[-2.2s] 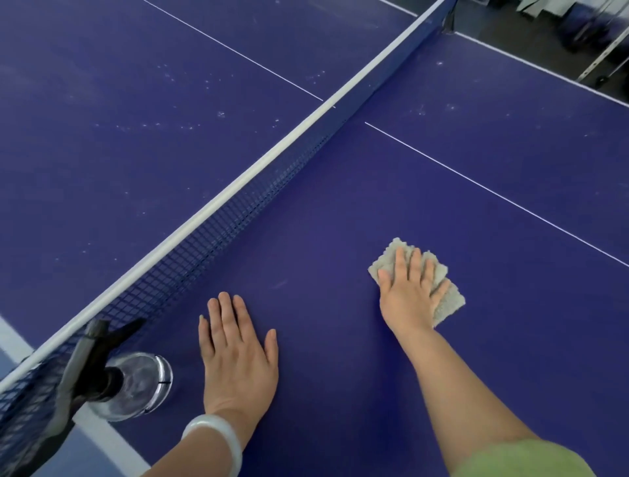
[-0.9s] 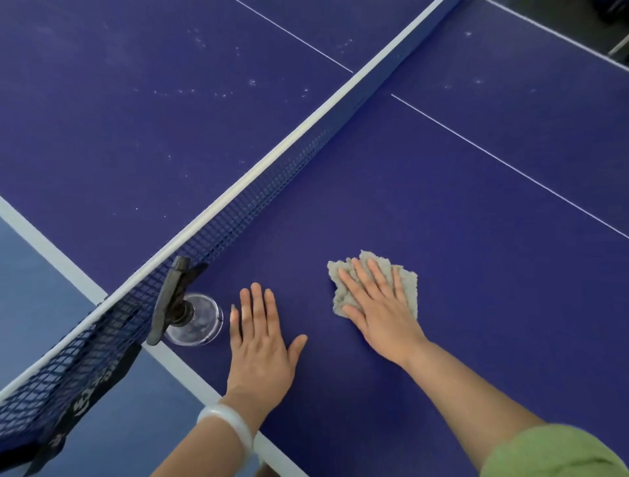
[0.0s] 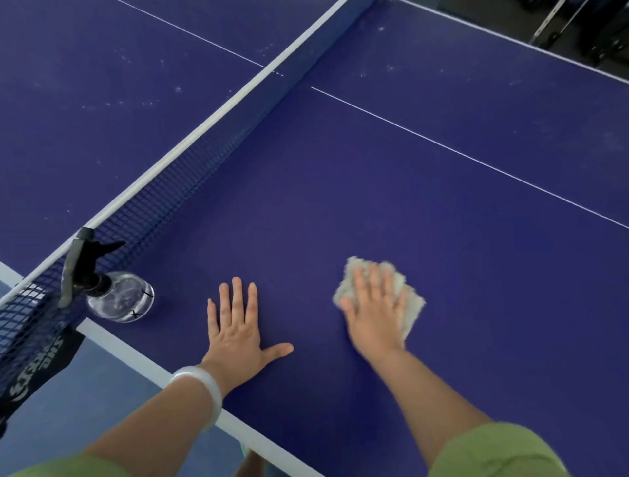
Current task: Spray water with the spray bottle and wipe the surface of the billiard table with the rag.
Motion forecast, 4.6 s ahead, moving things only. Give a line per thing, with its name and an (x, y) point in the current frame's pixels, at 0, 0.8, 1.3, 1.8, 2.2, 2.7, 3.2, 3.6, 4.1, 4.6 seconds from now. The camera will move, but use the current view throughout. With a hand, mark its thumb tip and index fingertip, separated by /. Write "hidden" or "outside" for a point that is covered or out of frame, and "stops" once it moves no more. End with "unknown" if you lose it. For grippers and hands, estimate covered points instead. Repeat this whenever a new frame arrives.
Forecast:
gray cleaning rag: (379, 295) (435, 330) (389, 368) (331, 395) (286, 393) (341, 423) (416, 472) outside outside outside
left hand: (294, 341)/(247, 282) (298, 343)/(254, 283) (298, 342)/(254, 284) (255, 343)/(242, 291) (224, 362)/(209, 307) (222, 361)/(206, 307) (228, 351)/(213, 303) (418, 450)/(415, 386) outside/(436, 401) (511, 476)/(478, 385)
right hand: (350, 296)/(363, 266) (406, 330)/(414, 298) (362, 387)/(364, 346) (296, 407)/(309, 365) (255, 384)/(283, 350) (312, 398)/(349, 379) (384, 446)/(413, 424) outside outside outside/(531, 476)

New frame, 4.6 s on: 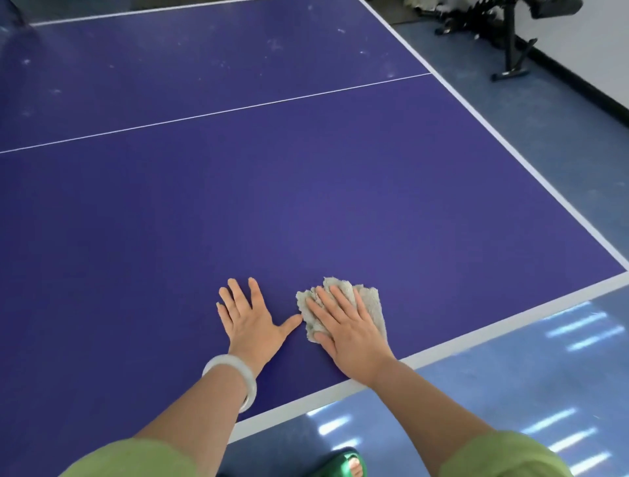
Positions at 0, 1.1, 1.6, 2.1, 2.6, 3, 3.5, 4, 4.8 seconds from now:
gray cleaning rag: (341, 312) (346, 322) (433, 313) (550, 286) (573, 265) (598, 267) (603, 260) (581, 224) (561, 187)
left hand: (300, 311)/(248, 275) (301, 318)/(248, 277) (337, 304)/(305, 260) (466, 271)/(437, 221) (465, 271)/(437, 220) (467, 272)/(439, 219) (520, 238)/(482, 206) (543, 235)/(489, 205) (538, 238)/(482, 203)
right hand: (319, 330)/(311, 299) (323, 341)/(317, 308) (404, 316)/(406, 287) (519, 277)/(538, 257) (545, 259)/(553, 238) (569, 267)/(580, 243) (582, 270)/(565, 248) (582, 239)/(560, 218) (551, 168)/(550, 180)

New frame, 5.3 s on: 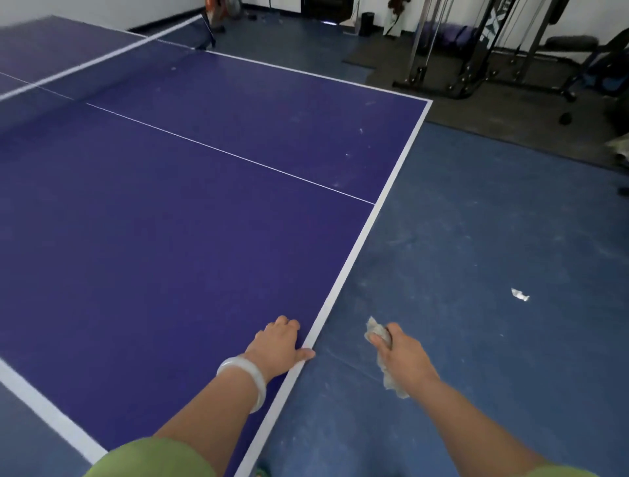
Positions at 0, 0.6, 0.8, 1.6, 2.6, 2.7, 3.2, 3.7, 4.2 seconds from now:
gray cleaning rag: (383, 354) (472, 264) (463, 223) (372, 163) (356, 180) (349, 183) (330, 174) (325, 174) (337, 183)
left hand: (314, 350)/(296, 327) (408, 267)/(382, 255) (407, 232)/(385, 226) (369, 210)/(349, 216) (333, 213)/(311, 227) stops
right hand: (372, 332)/(384, 344) (460, 251)/(464, 254) (453, 212)/(457, 217) (376, 163)/(363, 158) (357, 193)/(341, 187) (352, 196)/(334, 192) (326, 188)/(312, 174) (320, 184)/(309, 171) (337, 193)/(322, 183)

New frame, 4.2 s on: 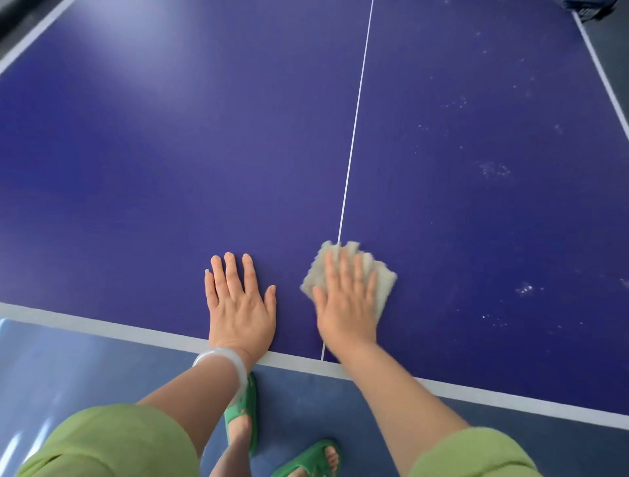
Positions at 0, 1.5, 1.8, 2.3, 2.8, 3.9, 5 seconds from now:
gray cleaning rag: (348, 278) (445, 347) (529, 363) (548, 313) (546, 299) (447, 210) (527, 348)
left hand: (269, 286)/(241, 259) (335, 286)/(318, 255) (393, 302)/(362, 266) stops
right hand: (324, 284)/(340, 252) (417, 350)/(427, 319) (502, 362)/(509, 331) (527, 308)/(535, 282) (524, 286)/(540, 268) (429, 208)/(435, 186) (499, 335)/(522, 314)

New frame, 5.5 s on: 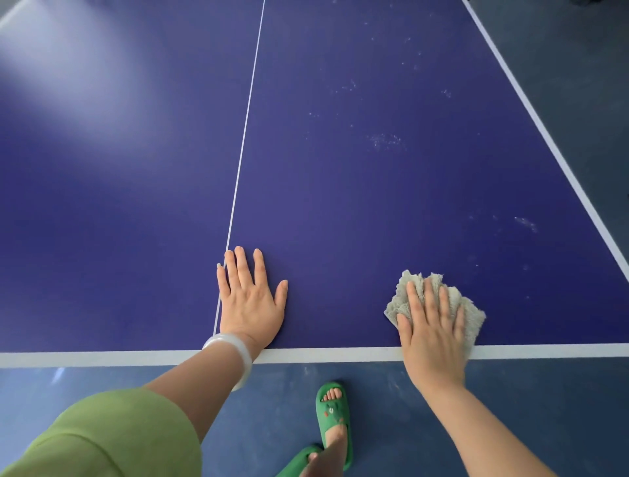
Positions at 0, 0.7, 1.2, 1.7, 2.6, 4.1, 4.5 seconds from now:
gray cleaning rag: (434, 309) (539, 303) (546, 278) (546, 257) (463, 244) (552, 311) outside
left hand: (281, 278)/(254, 252) (408, 268)/(378, 241) (406, 270)/(377, 247) (404, 268)/(376, 245) (405, 270)/(377, 245) (456, 256)/(429, 232) (496, 260)/(453, 240)
right hand: (403, 314)/(415, 289) (514, 306)/(519, 279) (521, 278)/(529, 255) (520, 252)/(531, 231) (445, 256)/(440, 228) (526, 317)/(527, 290) (612, 315)/(598, 288)

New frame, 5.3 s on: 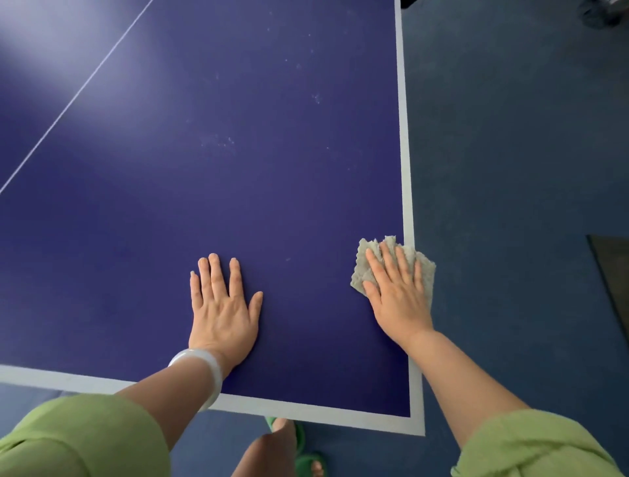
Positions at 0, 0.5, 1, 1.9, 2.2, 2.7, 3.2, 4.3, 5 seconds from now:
gray cleaning rag: (394, 272) (393, 252) (385, 236) (330, 252) (350, 227) (339, 194) (370, 224) (383, 168) (362, 196)
left hand: (253, 288)/(229, 260) (256, 293)/(228, 266) (255, 290)/(226, 270) (267, 304)/(226, 294) (265, 305)/(225, 294) (267, 305)/(226, 294) (266, 307)/(227, 298) (327, 236)/(286, 248) (325, 236)/(285, 245)
right hand: (371, 280)/(375, 249) (375, 262)/(374, 233) (371, 252)/(360, 226) (322, 275)/(300, 249) (332, 244)/(325, 214) (320, 207)/(317, 179) (353, 236)/(343, 210) (371, 181)/(357, 158) (366, 220)/(338, 207)

